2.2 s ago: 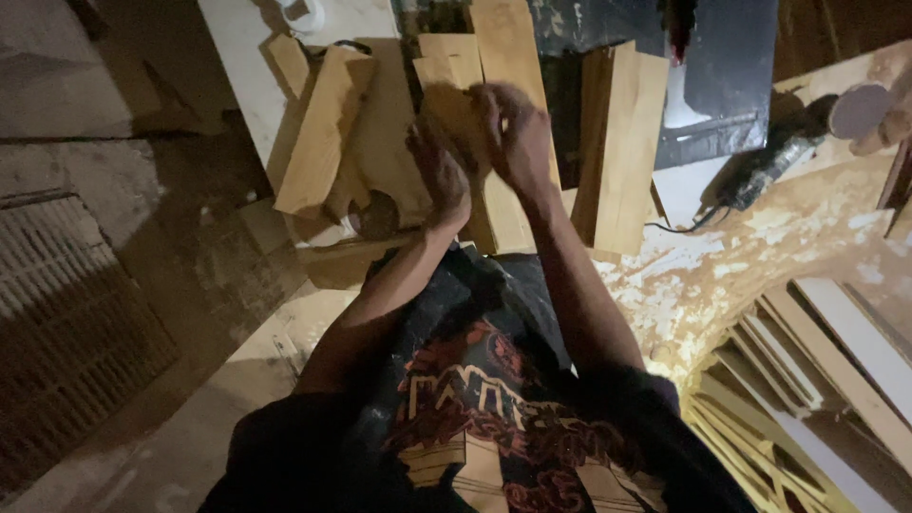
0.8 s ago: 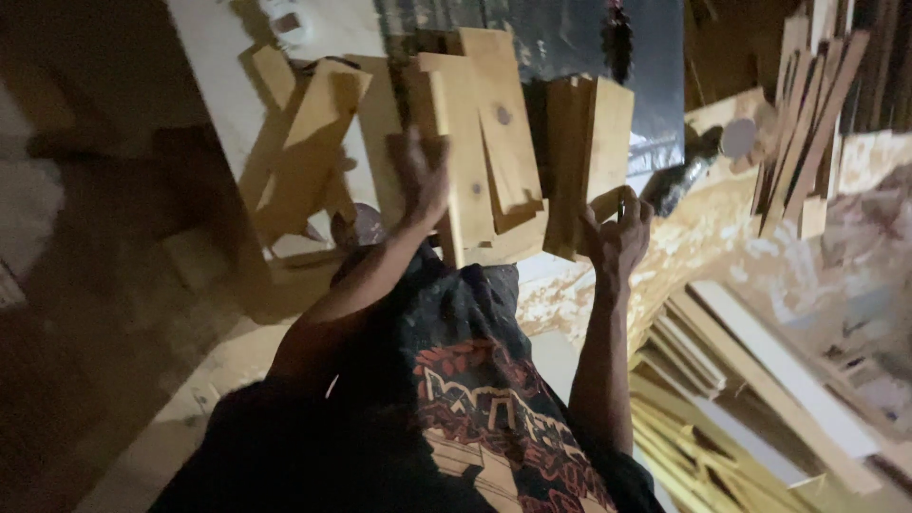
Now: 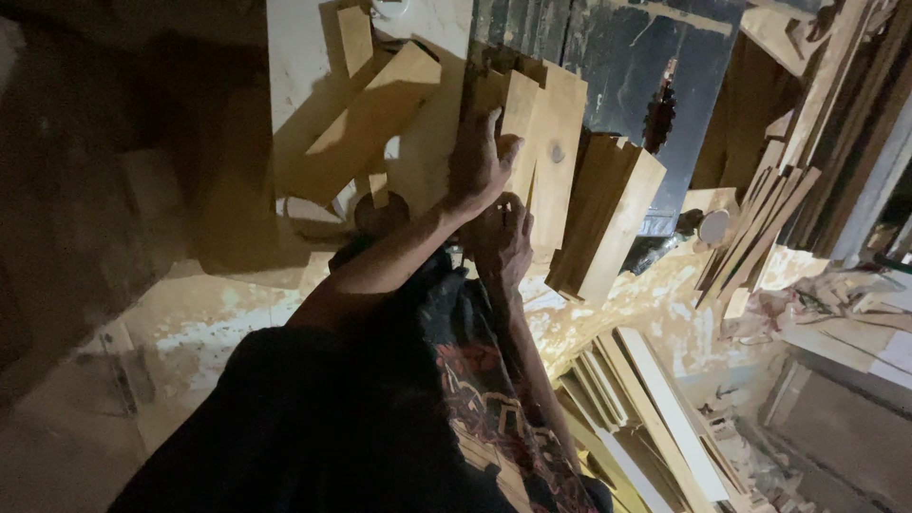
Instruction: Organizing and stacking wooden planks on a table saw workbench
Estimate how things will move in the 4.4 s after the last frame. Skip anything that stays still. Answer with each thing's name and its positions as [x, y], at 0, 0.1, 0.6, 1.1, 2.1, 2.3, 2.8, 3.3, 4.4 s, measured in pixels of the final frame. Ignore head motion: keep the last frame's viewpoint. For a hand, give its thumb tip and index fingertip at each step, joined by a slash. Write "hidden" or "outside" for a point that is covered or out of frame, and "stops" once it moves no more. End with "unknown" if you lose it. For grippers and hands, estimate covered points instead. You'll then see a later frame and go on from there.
narrow wooden plank: [510, 154] [510, 151] [512, 154] [509, 157] [506, 165] [506, 169] [481, 158] [489, 156] [477, 154]
pale wooden plank: [492, 160] [491, 157] [493, 159] [494, 189] stops
dark pencil: hidden hidden hidden hidden hidden hidden [608, 248] [587, 128] [568, 117]
left hand: [522, 142]/[499, 110] [523, 142]/[501, 106] [527, 144]/[510, 109] [503, 130]/[513, 54] [492, 125]/[485, 113] [501, 122]/[486, 113] [498, 120]/[484, 54] [486, 134]/[485, 106] [474, 145]/[471, 102]
right hand: [485, 214]/[504, 196] [481, 214]/[500, 201] [493, 209]/[504, 211] [483, 217]/[498, 202] [478, 259]/[491, 254] [482, 258]/[490, 260] [604, 240]/[572, 229] [577, 105]/[566, 109] [563, 103]/[554, 116]

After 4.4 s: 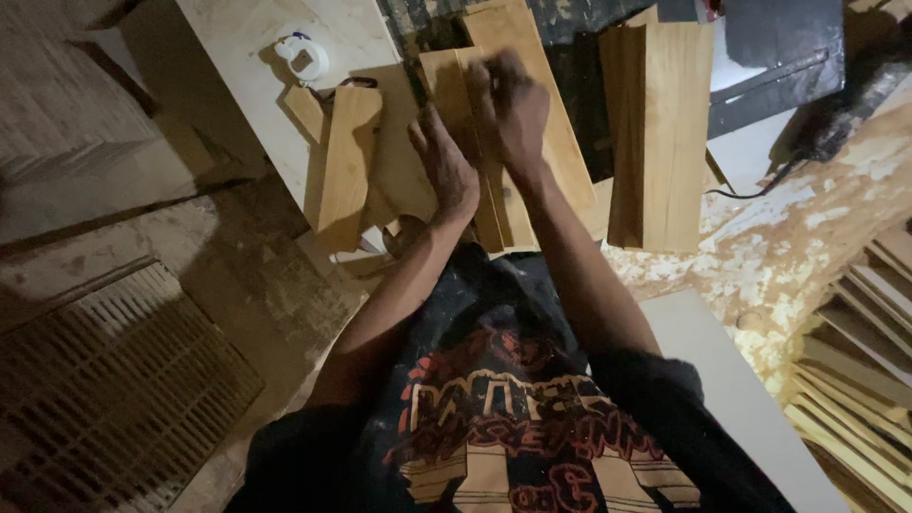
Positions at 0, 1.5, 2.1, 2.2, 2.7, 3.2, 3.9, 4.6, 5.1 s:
narrow wooden plank: [467, 150] [473, 158] [480, 142] [482, 143] [482, 140] [501, 132] [508, 142] [507, 138] [492, 155]
pale wooden plank: [674, 138] [681, 150] [464, 151] [466, 153] [464, 152] [486, 159] stops
dark pencil: [502, 77] hidden hidden hidden hidden hidden hidden hidden [536, 251]
left hand: [461, 142]/[431, 107] [484, 135]/[453, 118] [491, 126]/[446, 100] [491, 125]/[449, 100] [476, 129]/[451, 103] [512, 105]/[470, 23] [508, 116]/[475, 42] [493, 116]/[476, 79] [473, 115]/[451, 58]
right hand: [479, 71]/[491, 83] [611, 224]/[667, 198] [484, 216]/[478, 186] [480, 214]/[481, 188] [470, 220]/[489, 187] [490, 201]/[500, 185] [503, 213]/[515, 180] [512, 232]/[524, 212] [530, 256]/[539, 245]

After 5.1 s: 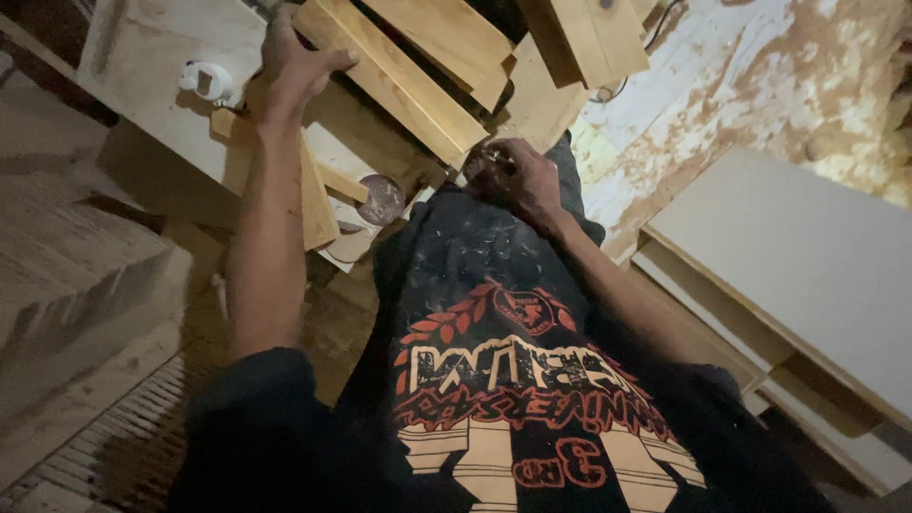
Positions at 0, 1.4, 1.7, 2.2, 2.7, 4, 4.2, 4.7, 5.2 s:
narrow wooden plank: [392, 83] [378, 87] [358, 83] [371, 90] [361, 75] [377, 49] [392, 38] [398, 48] [591, 69]
pale wooden plank: [377, 82] [377, 82] [377, 82] [377, 82] [377, 82] [377, 82] [377, 82] [355, 74] [336, 82]
dark pencil: [492, 157] outside outside outside [497, 148] hidden hidden hidden [624, 162]
left hand: [353, 55]/[302, 13] [328, 92]/[327, 79] [321, 75]/[316, 72] [334, 84]/[324, 65] [338, 70]/[302, 57] [372, 14]/[325, 22] [390, 10]/[344, 15] [354, 44]/[303, 45] [346, 62]/[298, 61]
right hand: [489, 165]/[490, 148] outside [353, 50]/[362, 61] outside/[300, 5] [462, 148]/[460, 154] [497, 46]/outside [428, 121]/[417, 67] [451, 137]/[462, 99] [580, 181]/[617, 160]

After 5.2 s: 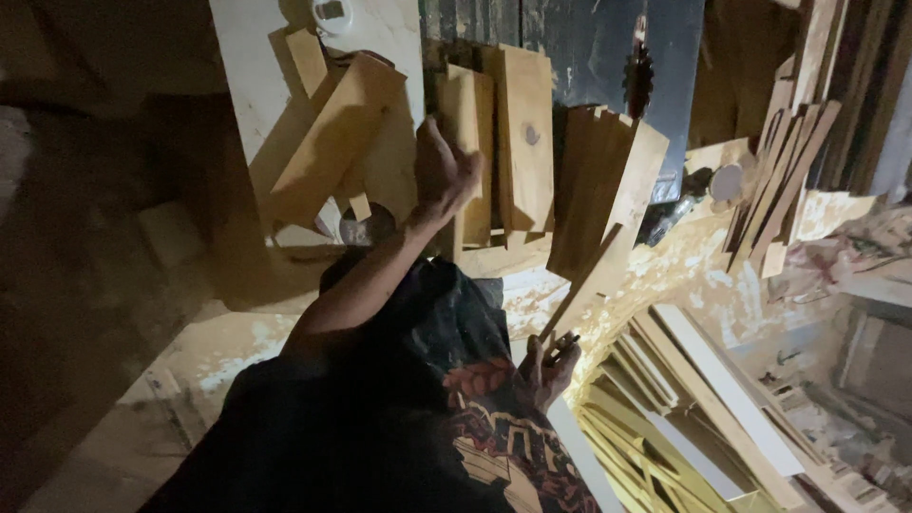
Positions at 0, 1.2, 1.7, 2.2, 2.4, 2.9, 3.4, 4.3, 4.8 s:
narrow wooden plank: [581, 288] [551, 138] [504, 158] [423, 165] [447, 184] [441, 185] [453, 182] [442, 172] [555, 210]
wooden plank with a dark knot: [529, 138] [516, 131] [473, 162] [484, 178] stops
light wooden board: hidden hidden [535, 161] [528, 146] [540, 148] [517, 137] [523, 133] [502, 166] hidden
left hand: [473, 153]/[437, 112] [513, 190]/[502, 155] [444, 213]/[439, 186] [445, 174]/[425, 171] [465, 175]/[450, 185] [459, 174]/[449, 171] [458, 176]/[460, 176] [451, 166]/[447, 169] [414, 137]/[378, 94]
right hand: [532, 340]/[557, 344] [530, 191]/[551, 178] [483, 241]/[503, 220] [519, 218]/[552, 171] [528, 205]/[556, 178] [521, 191]/[534, 187] [508, 183]/[518, 182] [534, 235]/[542, 220] [520, 282]/[546, 253]

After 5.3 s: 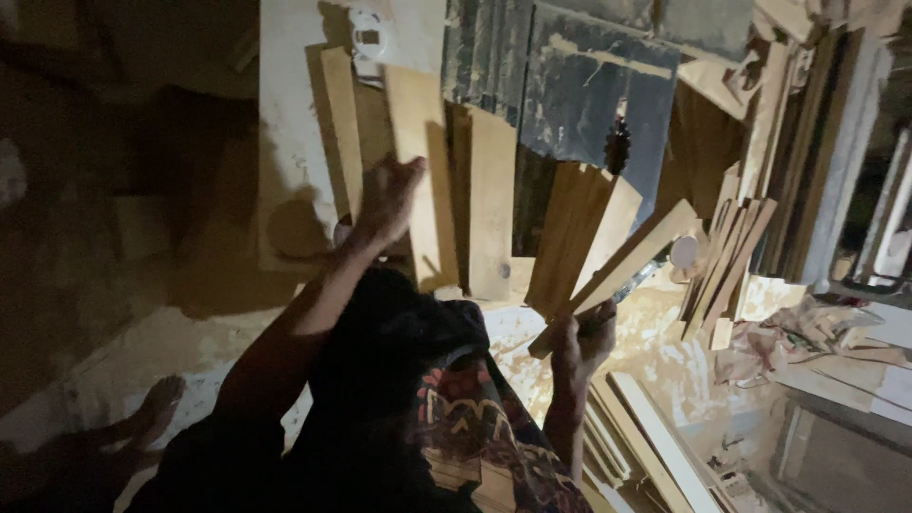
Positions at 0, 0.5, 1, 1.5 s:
narrow wooden plank: [620, 274] [546, 221] [498, 187] [498, 179]
wide tan wooden plank: [422, 178] [488, 207] [473, 183] [473, 175]
left hand: [422, 159]/[411, 171] [476, 190]/[460, 170] [490, 164]/[470, 145] [487, 166]/[478, 143]
right hand: [570, 318]/[599, 297] [515, 272]/[549, 255] [500, 244]/[513, 202] [482, 231]/[496, 219]

